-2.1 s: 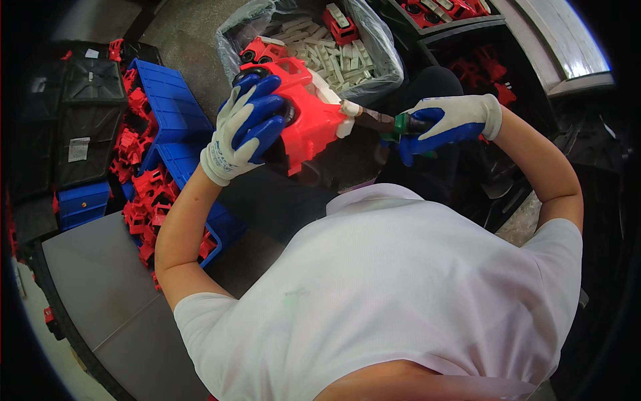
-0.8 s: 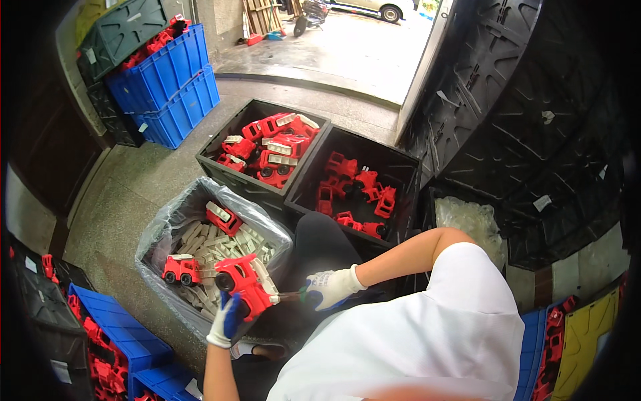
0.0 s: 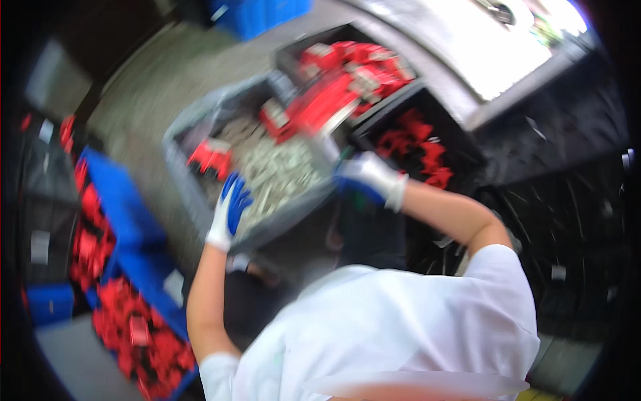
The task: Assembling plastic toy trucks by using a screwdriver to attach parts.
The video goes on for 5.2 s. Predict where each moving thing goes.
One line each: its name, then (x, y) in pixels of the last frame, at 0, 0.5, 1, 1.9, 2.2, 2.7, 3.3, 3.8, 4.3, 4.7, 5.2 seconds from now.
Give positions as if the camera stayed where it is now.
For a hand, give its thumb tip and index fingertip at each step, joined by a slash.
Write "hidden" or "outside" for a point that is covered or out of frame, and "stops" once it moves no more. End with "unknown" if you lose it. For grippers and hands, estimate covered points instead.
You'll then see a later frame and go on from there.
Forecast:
green-handled pliers: (346, 160) (308, 156) (303, 165) (321, 195) (326, 187) (335, 206) (345, 184) (322, 227) (310, 237) (307, 262) (297, 271)
red toy fire truck: (211, 158) (218, 158) (224, 157) (263, 198) (259, 197) (278, 226) (247, 211) (230, 241) (238, 284) (234, 302) (209, 297)
left hand: (235, 185)/(238, 173) (206, 163)/(212, 164) (228, 163)/(226, 159) (263, 219)/(245, 193) (235, 215)/(258, 211) (256, 211)/(268, 190) (214, 205)/(222, 181) (210, 233)/(209, 204) (222, 269)/(197, 241) (216, 290)/(197, 266) (188, 296)/(173, 272)
right hand: (345, 180)/(343, 176) (303, 159)/(298, 169) (304, 174)/(300, 179) (326, 219)/(319, 197) (337, 206)/(333, 190) (348, 203)/(341, 198) (356, 202)/(346, 184) (338, 243)/(326, 240) (322, 248)/(307, 239) (328, 275)/(304, 273) (320, 285)/(291, 270)

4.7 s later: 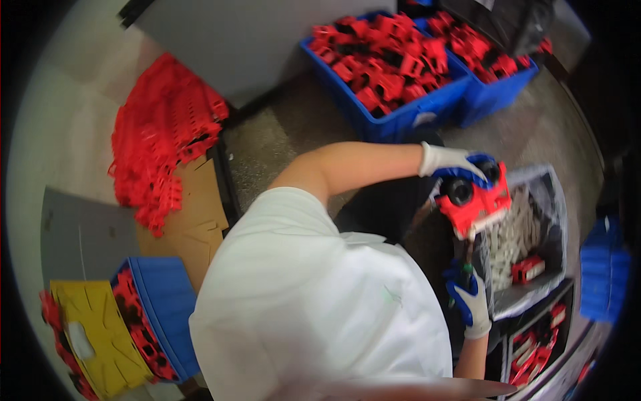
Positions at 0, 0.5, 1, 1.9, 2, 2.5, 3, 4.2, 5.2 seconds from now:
green-handled pliers: (467, 270) (462, 258) (439, 264) (431, 282) (432, 283) (518, 305) (535, 322) (535, 308) (532, 314)
red toy fire truck: (475, 198) (480, 174) (462, 209) (475, 238) (476, 237) (532, 241) (520, 218) (585, 310) hidden
left hand: (486, 185)/(497, 172) (485, 155)/(499, 148) (476, 205)/(490, 194) (484, 244)/(509, 227) (486, 242)/(510, 226) (513, 184)/(512, 189) (525, 225)/(516, 225) (583, 296)/(575, 296) (523, 268)/(521, 265)
right hand: (449, 284)/(454, 262) (446, 275)/(462, 252) (424, 283)/(438, 267) (416, 288)/(422, 289) (418, 287)/(426, 287) (514, 305)/(513, 297) (533, 317)/(533, 307) (530, 314)/(526, 306) (529, 314)/(528, 305)

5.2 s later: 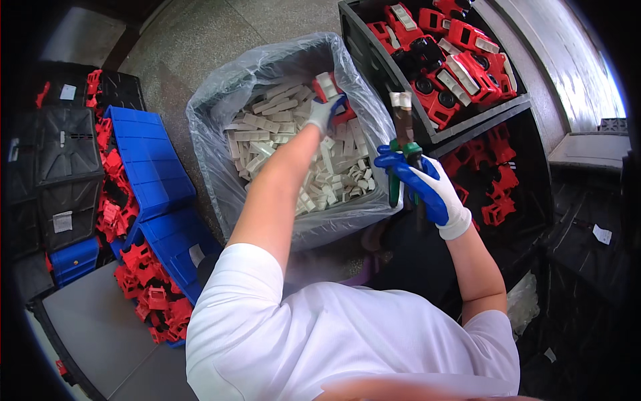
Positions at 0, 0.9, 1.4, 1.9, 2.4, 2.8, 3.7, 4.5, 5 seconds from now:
green-handled pliers: (405, 148) (325, 219) (332, 220) (386, 216) (370, 235) (340, 264) (401, 78) (534, 249) (480, 267)
red toy fire truck: (333, 97) (254, 203) (253, 232) (261, 234) (266, 234) (264, 246) (448, 35) hidden hidden
left hand: (339, 94)/(337, 93) (273, 220)/(245, 190) (215, 201)/(248, 196) (236, 231)/(248, 204) (250, 243)/(237, 207) (244, 254)/(228, 205) (244, 199)/(252, 175) (289, 197)/(301, 181) (277, 205)/(284, 188)
right hand: (402, 165)/(387, 157) (321, 262)/(326, 241) (345, 249)/(337, 236) (399, 267)/(393, 241) (378, 292)/(378, 251) (350, 305)/(348, 276) (415, 89)/(406, 93) (528, 263)/(525, 255) (473, 281)/(482, 277)

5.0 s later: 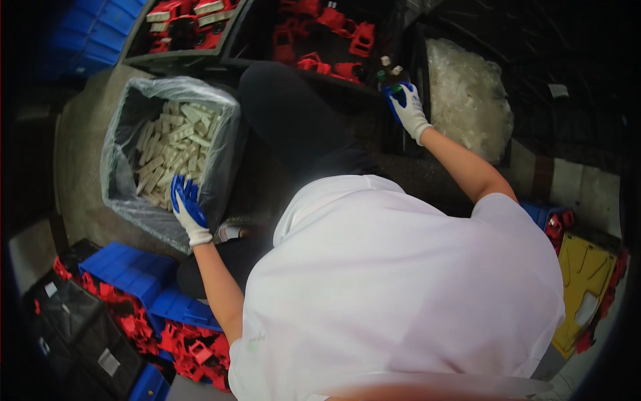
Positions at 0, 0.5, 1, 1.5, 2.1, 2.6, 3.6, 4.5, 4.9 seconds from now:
green-handled pliers: (393, 84) (389, 94) (387, 99) stops
red toy fire truck: hidden hidden hidden (304, 38) (173, 186) (119, 231) (118, 230) (104, 215) (117, 237)
left hand: (177, 187)/(177, 175) (181, 190)/(180, 178) (228, 180)/(202, 171) (186, 202)/(176, 195) (166, 210)/(152, 184) (126, 259)/(123, 250) (121, 249)/(118, 239) (114, 235)/(110, 227) (114, 242)/(111, 234)
right hand: (388, 95)/(395, 85) (394, 104)/(399, 95) (309, 39)/(321, 30) (315, 20)/(317, 18) (172, 158)/(164, 170) (150, 179)/(154, 165) (167, 139)/(171, 120) (155, 163)/(148, 151) (190, 197)/(186, 193)

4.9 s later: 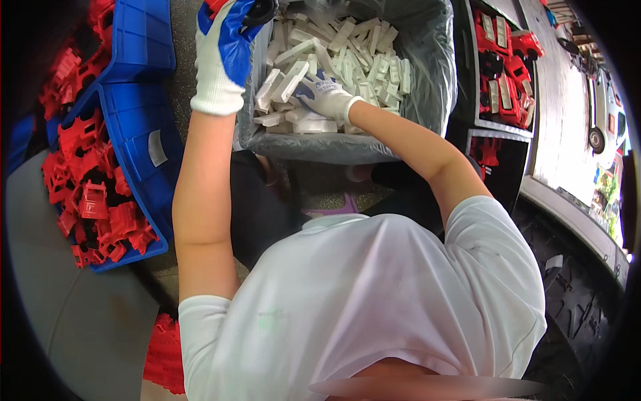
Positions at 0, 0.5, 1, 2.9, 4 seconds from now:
red toy fire truck: (238, 8) (295, 11) (313, 20) (340, 94) (352, 76)
white plastic toy ladder: hidden hidden (366, 107) (360, 65) (359, 79)
left hand: (228, 4)/outside (263, 17)/(265, 1) (289, 39)/(285, 19) (332, 118)/(341, 71) (358, 124)/(377, 77)
right hand: (299, 93)/(296, 80) (365, 85)/(384, 86) (362, 98)/(373, 101) (376, 96)/(377, 71) (388, 136)/(388, 88)

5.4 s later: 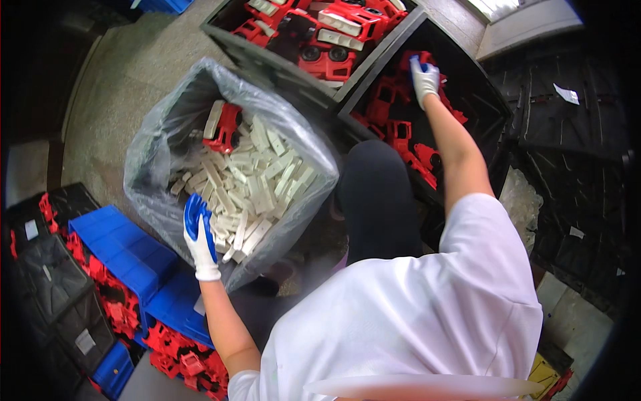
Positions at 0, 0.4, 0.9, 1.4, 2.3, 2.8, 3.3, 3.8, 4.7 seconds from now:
red toy fire truck: (419, 66) (277, 124) (173, 256) (202, 231) (245, 281) (234, 249) (253, 241) (253, 240) (245, 246)
white plastic toy ladder: hidden hidden hidden hidden (193, 273) (209, 173) (234, 228) (239, 216) (228, 225)
left hand: (201, 213)/(194, 197) (173, 228)/(171, 210) (151, 279)/(151, 254) (188, 242)/(181, 223) (195, 289)/(208, 246) (224, 262)/(208, 232) (254, 258)/(230, 220) (251, 258)/(224, 226) (242, 266)/(221, 231)
right hand: (409, 58)/(417, 68) (320, 120)/(314, 107) (159, 191)/(164, 198) (277, 157)/(280, 152) (217, 262)/(179, 280) (230, 195)/(218, 161) (246, 239)/(236, 209) (258, 223)/(243, 204) (248, 233)/(236, 211)

